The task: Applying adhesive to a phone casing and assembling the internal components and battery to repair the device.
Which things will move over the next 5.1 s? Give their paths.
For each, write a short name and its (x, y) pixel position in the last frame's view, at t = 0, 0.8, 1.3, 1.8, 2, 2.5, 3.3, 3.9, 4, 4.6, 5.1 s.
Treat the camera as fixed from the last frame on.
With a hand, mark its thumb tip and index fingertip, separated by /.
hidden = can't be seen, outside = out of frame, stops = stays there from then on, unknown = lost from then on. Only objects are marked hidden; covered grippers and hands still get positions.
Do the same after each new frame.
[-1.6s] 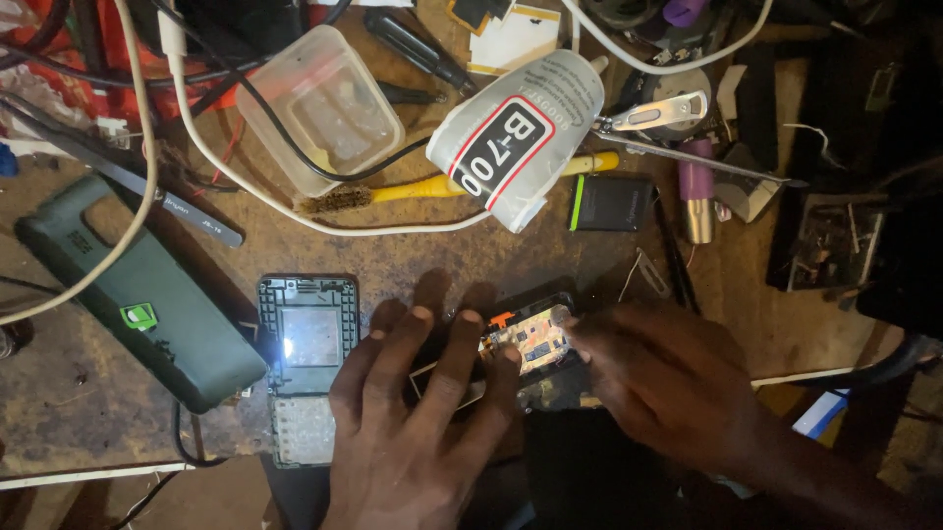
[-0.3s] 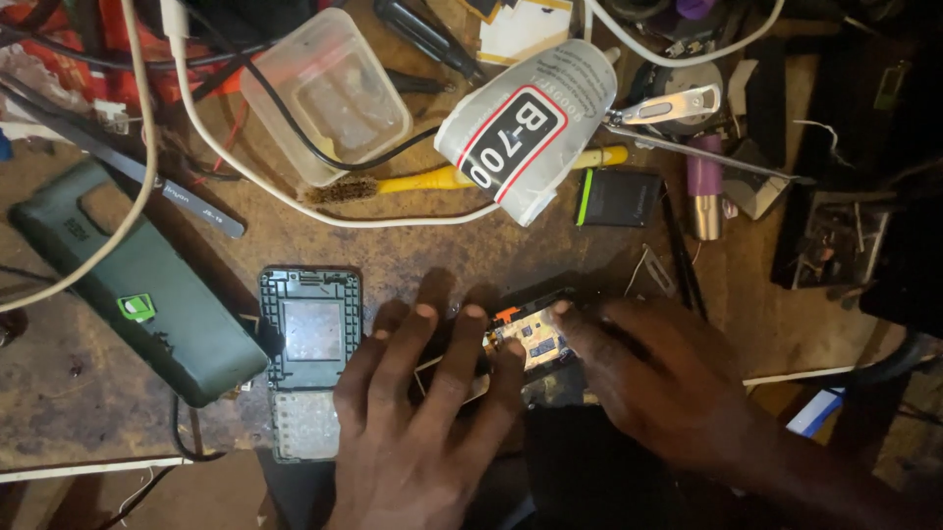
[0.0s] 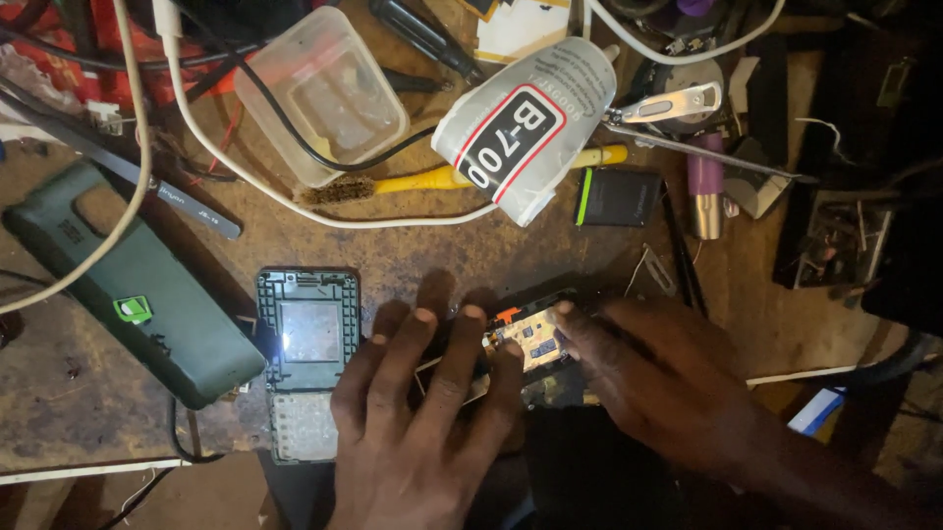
black phone body with circuit board and screen: (497, 350) (500, 350) (499, 352) (505, 352) (515, 348) (491, 364) outside outside outside outside outside
green phone front casing with keypad: (309, 364) (309, 364) (309, 364) (309, 364) (309, 364) (309, 364) (309, 364) (491, 312) (498, 311) (532, 500) outside
left hand: (501, 387)/(512, 357) (506, 386)/(521, 332) (500, 391)/(517, 332) (506, 384)/(520, 333) (502, 389)/(515, 331) outside/(469, 487) outside/(178, 472) outside/(237, 488) outside/(222, 500) outside outside
right hand: (579, 339)/(564, 315) (599, 346)/(587, 341) (572, 339)/(631, 382) (577, 339)/(577, 332) (569, 337)/(571, 316) (538, 388)/(533, 312) (369, 520)/(340, 452) (431, 381)/(504, 282) (467, 378)/(547, 305) (553, 358)/(537, 306) outside

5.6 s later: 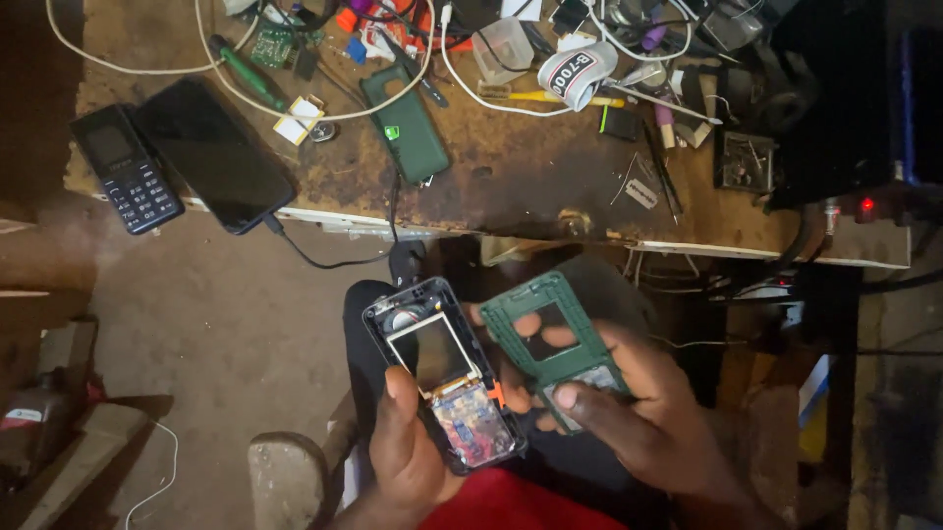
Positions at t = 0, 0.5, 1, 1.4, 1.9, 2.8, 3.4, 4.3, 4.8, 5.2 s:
black phone body with circuit board and screen: (445, 377) (449, 384) (470, 392) (498, 395) (487, 394) (492, 384) (489, 383) (483, 392) (489, 389) (484, 383)
green phone front casing with keypad: (556, 350) (554, 356) (587, 347) (594, 351) (585, 351) (580, 348) (578, 350) (601, 354) (581, 366) (609, 342)
left hand: (391, 375)/(496, 315) (417, 380)/(492, 328) (451, 392)/(515, 335) (490, 382)/(539, 334) (477, 384)/(526, 330) (487, 373)/(526, 322) (476, 375)/(524, 321) (422, 375)/(513, 326) (423, 374)/(516, 335) (403, 361)/(521, 327)
right hand: (564, 392)/(551, 340) (565, 394)/(549, 351) (599, 364)/(585, 321) (584, 343)/(591, 283) (626, 320)/(623, 259) (580, 337)/(596, 280) (582, 383)/(607, 327) (555, 413)/(584, 343) (539, 415)/(573, 347) (591, 380)/(610, 354)

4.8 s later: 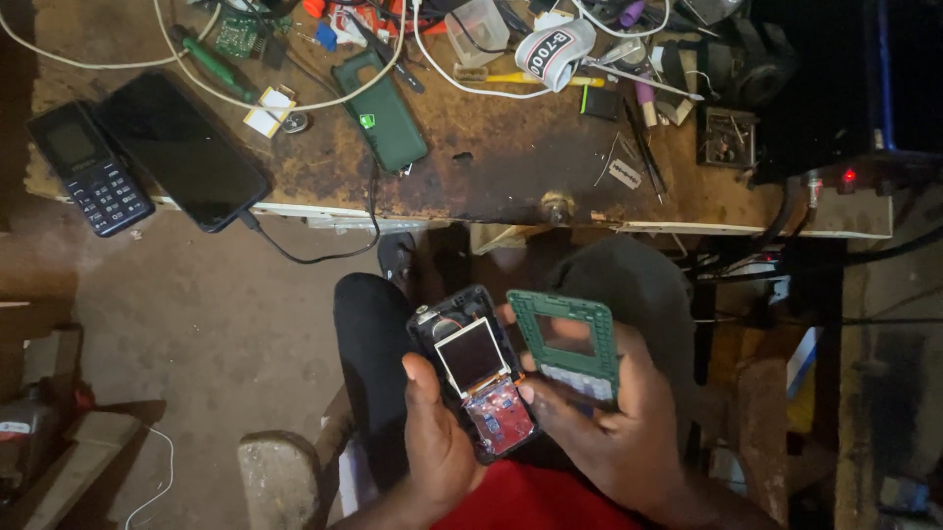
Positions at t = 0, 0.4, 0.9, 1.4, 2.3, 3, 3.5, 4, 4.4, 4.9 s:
black phone body with circuit board and screen: (476, 375) (470, 369) (466, 365) (467, 348) (478, 340) (531, 356) (557, 384) (509, 369) (489, 348) (488, 342)
green phone front casing with keypad: (567, 347) (595, 322) (552, 351) (491, 336) (484, 330) (537, 350) (563, 383) (510, 369) (494, 347) (493, 341)
left hand: (408, 364)/(501, 320) (387, 351)/(507, 311) (384, 357)/(496, 315) (429, 360)/(503, 312) (419, 357)/(486, 291) (544, 376)/(557, 335) (575, 406)/(584, 388) (455, 370)/(533, 342) (441, 365)/(504, 300) (436, 357)/(502, 294)
right hand: (527, 399)/(558, 329) (578, 361)/(596, 334) (577, 394)/(585, 342) (539, 382)/(532, 336) (505, 404)/(498, 345) (578, 378)/(566, 327) (585, 369)/(540, 349) (547, 386)/(561, 335) (501, 405)/(509, 355) (502, 409)/(510, 347)

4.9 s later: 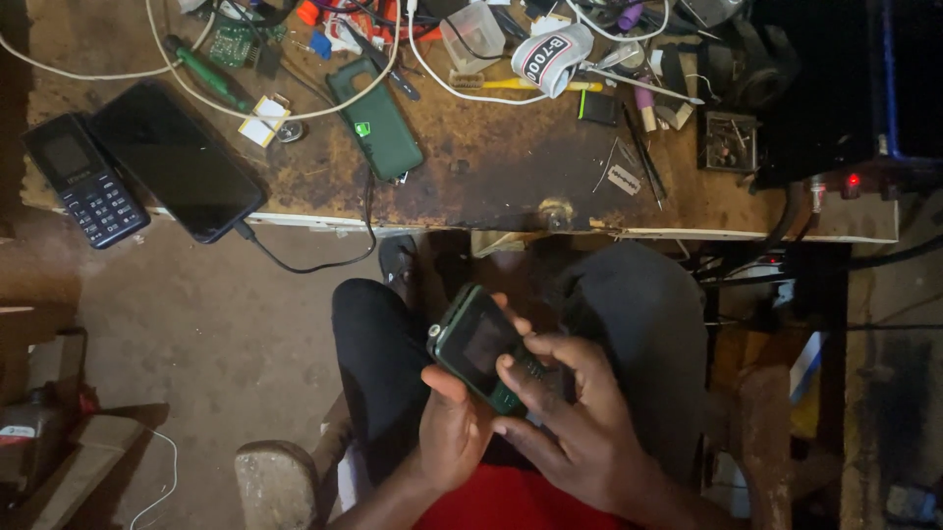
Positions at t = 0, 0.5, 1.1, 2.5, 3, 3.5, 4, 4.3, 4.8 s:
black phone body with circuit board and screen: (485, 355) (470, 344) (470, 349) (457, 363) (455, 372) (441, 356) (468, 342) (490, 351) (468, 328)
green phone front casing with keypad: (489, 353) (472, 341) (472, 348) (457, 364) (452, 376) (441, 356) (470, 337) (491, 345) hidden
left hand: (431, 372)/(499, 306) (409, 355)/(478, 296) (416, 372)/(482, 297) (489, 364)/(498, 331) (448, 353)/(471, 325) (399, 321)/(406, 259) (406, 340)/(422, 293) (438, 346)/(451, 312) (404, 313)/(402, 284)
right hand: (499, 422)/(506, 360) (497, 421)/(492, 363) (489, 427)/(490, 366) (510, 415)/(513, 392) (496, 426)/(511, 415) (525, 380)/(501, 345) (517, 396)/(520, 348) (510, 381)/(523, 340) (517, 370)/(502, 361)

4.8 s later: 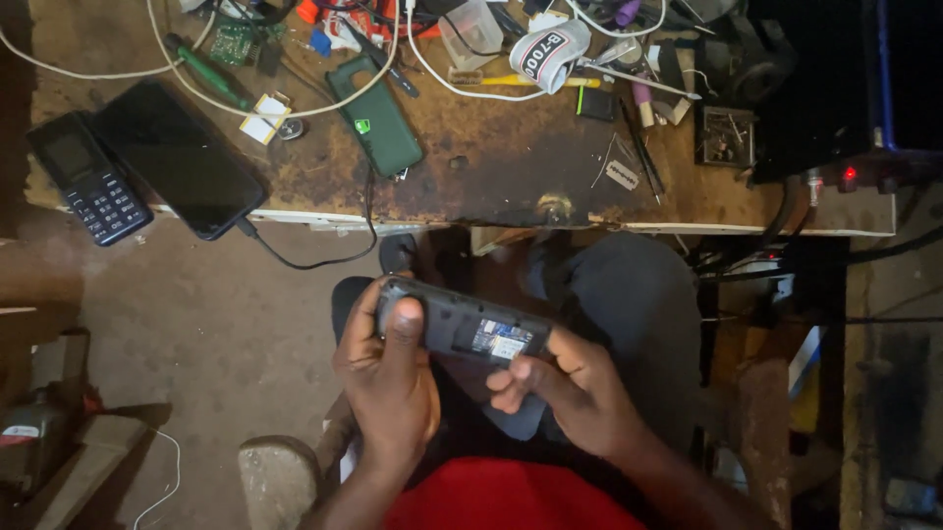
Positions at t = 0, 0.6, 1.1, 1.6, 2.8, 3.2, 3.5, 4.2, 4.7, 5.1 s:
black phone body with circuit board and screen: (467, 322) (454, 333) (442, 338) (447, 327) (457, 319) (469, 322) (458, 315) (432, 331) (406, 338) (433, 382)
metal nail clipper: (619, 52) (619, 52) (619, 52) (619, 52) (619, 52) (619, 52) (619, 52) (616, 56) (652, 33) (480, 395)
left hand: (404, 308)/(401, 280) (412, 312)/(394, 276) (400, 364)/(464, 289) (427, 356)/(475, 289) (446, 339)/(482, 286) (458, 338)/(497, 295) (451, 329)/(484, 288) (377, 314)/(454, 274) (408, 328)/(440, 281) (458, 381)/(472, 324)
right hand: (516, 363)/(501, 356) (514, 368)/(501, 338) (506, 370)/(504, 353) (488, 379)/(478, 365) (484, 382)/(480, 372) (491, 382)/(489, 386) (484, 375)/(480, 373) (614, 43)/(637, 54) (671, 2)/(676, 13) (519, 330)/(508, 280)

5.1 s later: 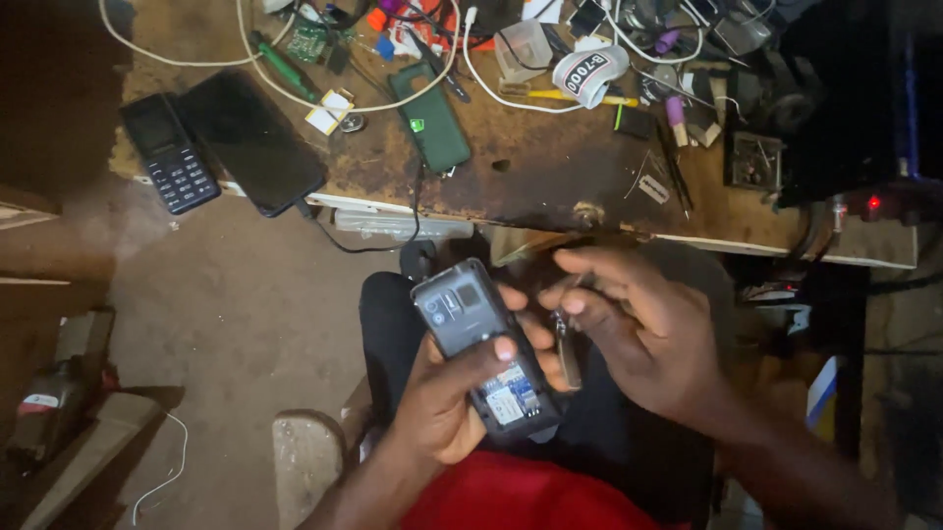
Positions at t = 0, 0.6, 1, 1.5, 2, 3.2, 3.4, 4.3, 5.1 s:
black phone body with circuit board and screen: (486, 350) (497, 352) (457, 347) (468, 349) (457, 325) (429, 361) (430, 365) (427, 372) (434, 347)
metal nail clipper: (567, 331) (583, 316) (573, 316) (551, 325) (548, 358) (491, 402) (492, 405) (475, 405) (525, 398)
left hand: (512, 349)/(523, 302) (543, 359)/(535, 312) (527, 346)/(500, 310) (538, 353)/(499, 306) (407, 325)/(491, 285) (343, 425)/(457, 316) (346, 435)/(456, 318) (348, 430)/(468, 333) (328, 344)/(453, 295)
right hand: (572, 306)/(563, 261) (621, 296)/(630, 276) (600, 302)/(593, 276) (557, 336)/(527, 296) (533, 397)/(552, 340) (496, 432)/(517, 401) (497, 431)/(520, 406) (500, 442)/(516, 426) (558, 437)/(573, 393)

